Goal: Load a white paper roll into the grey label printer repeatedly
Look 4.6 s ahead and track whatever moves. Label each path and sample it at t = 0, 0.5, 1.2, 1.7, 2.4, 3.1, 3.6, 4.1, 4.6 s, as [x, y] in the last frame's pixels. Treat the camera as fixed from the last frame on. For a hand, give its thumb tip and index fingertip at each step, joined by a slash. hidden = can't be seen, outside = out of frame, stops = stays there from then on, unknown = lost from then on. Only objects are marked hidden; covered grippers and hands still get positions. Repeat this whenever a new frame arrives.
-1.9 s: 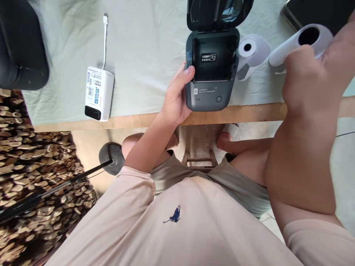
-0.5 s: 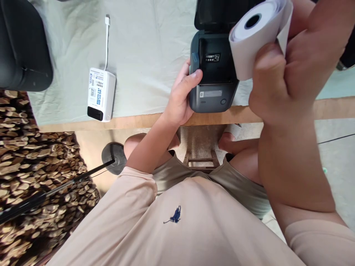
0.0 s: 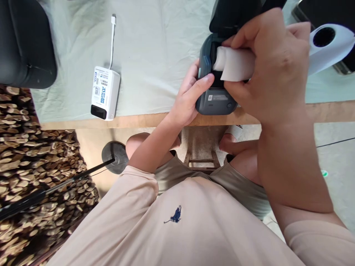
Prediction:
grey label printer: [217, 70] [220, 69] [222, 70] [226, 73] [225, 72] [222, 75] [223, 75] [222, 72] [226, 71]
white paper roll with small core: [234, 64] [223, 64] [223, 74] [227, 80] [220, 100] [216, 104] [214, 103] [216, 94] [226, 72]
left hand: [210, 76]/[220, 59] [204, 66]/[215, 66] [215, 88]/[214, 61] [219, 102]/[210, 56] [212, 86]/[213, 47] [193, 71]/[209, 56] [190, 79]/[193, 83] [194, 65]/[213, 71] [205, 66]/[224, 62]
right hand: [233, 78]/[238, 46] [226, 79]/[224, 68] [277, 39]/[271, 22] [289, 24]/outside [237, 72]/[248, 28] [233, 76]/[242, 32] [241, 69]/[243, 33] unknown

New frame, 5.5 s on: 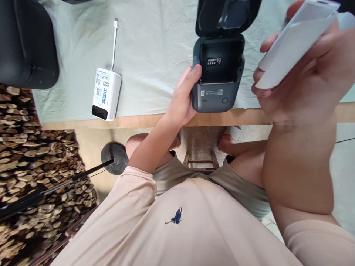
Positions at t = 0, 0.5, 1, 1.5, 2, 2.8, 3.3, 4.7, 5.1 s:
grey label printer: [218, 70] [214, 69] [214, 68] [216, 67] [218, 67] [224, 72] [223, 72] [225, 72] [222, 72]
white paper roll with small core: [294, 44] [261, 62] [248, 64] [253, 62] stops
white paper roll with large core: [305, 50] [305, 50] [305, 50] hidden hidden [236, 60] [226, 63] [228, 81] [222, 96]
left hand: [201, 66]/[216, 63] [195, 66]/[217, 64] [194, 65]/[218, 60] [197, 63]/[220, 61] [199, 64]/[219, 60] [210, 71]/[220, 60] [209, 67]/[219, 62] [218, 98]/[205, 46] [214, 86]/[204, 52]
right hand: [298, 50]/[283, 16] [247, 70]/[254, 60] [251, 82]/[267, 45] unknown

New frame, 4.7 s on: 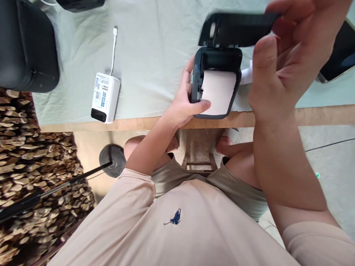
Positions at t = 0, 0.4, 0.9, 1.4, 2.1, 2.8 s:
grey label printer: [216, 78] [214, 78] [205, 80] [207, 78] [208, 77] [216, 77]
white paper roll with large core: [219, 87] [214, 101] [202, 110] [204, 108] [204, 102] [218, 79]
left hand: [211, 102]/[198, 54] [206, 91]/[197, 59] [187, 84]/[197, 84] [193, 81]/[202, 66] [181, 76]/[194, 80] [197, 75]/[211, 69]
right hand: [265, 47]/outside [228, 85]/[227, 70] [214, 97]/[228, 42] [217, 93]/[233, 39] [220, 95]/[232, 38] [258, 44]/[249, 35]

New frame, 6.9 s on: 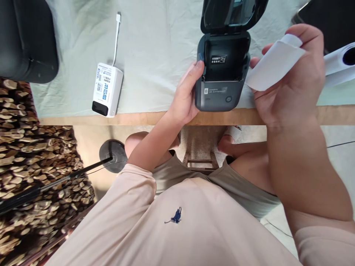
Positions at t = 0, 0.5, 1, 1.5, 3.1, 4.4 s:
white paper roll with small core: [276, 63] [281, 59] [288, 45] [286, 44] [299, 44] [226, 64]
right hand: [286, 54]/[293, 34] [280, 61]/[329, 11] [297, 45]/outside [278, 53]/[313, 10] [324, 28]/[294, 11] [242, 70]/[239, 57]

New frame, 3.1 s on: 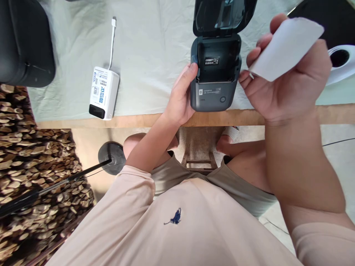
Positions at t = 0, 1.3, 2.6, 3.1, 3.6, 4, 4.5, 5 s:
grey label printer: [215, 70] [217, 74] [219, 72] [220, 72] [218, 74] stops
white paper roll with small core: [284, 50] [217, 69] [218, 77] [220, 79] [216, 100] [213, 105] [216, 103] [217, 100]
left hand: [196, 65]/[216, 62] [201, 68]/[210, 63] [212, 90]/[209, 63] [213, 95]/[208, 59] [207, 85]/[207, 58] [208, 81]/[214, 61] [194, 72]/[207, 75] [191, 65]/[209, 67]
right hand: [304, 35]/[278, 19] [232, 74]/[229, 62] [276, 29]/outside [267, 37]/[258, 9] unknown

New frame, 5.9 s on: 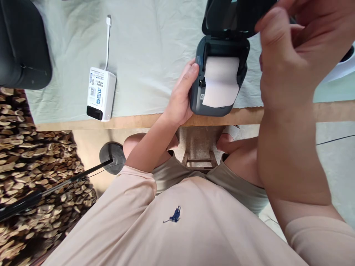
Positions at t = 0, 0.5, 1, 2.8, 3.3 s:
grey label printer: [221, 72] [221, 74] [211, 70] [210, 74] [208, 78]
white paper roll with small core: [222, 75] [223, 79] [268, 38] [249, 73] hidden
white paper roll with large core: [343, 65] [343, 65] hidden hidden [217, 59]
left hand: [197, 65]/[215, 59] [201, 68]/[215, 62] [188, 62]/[207, 60] [187, 68]/[209, 66] [192, 70]/[205, 64]
right hand: [281, 14]/[260, 17] [229, 81]/[222, 57] [296, 26]/[284, 3] unknown

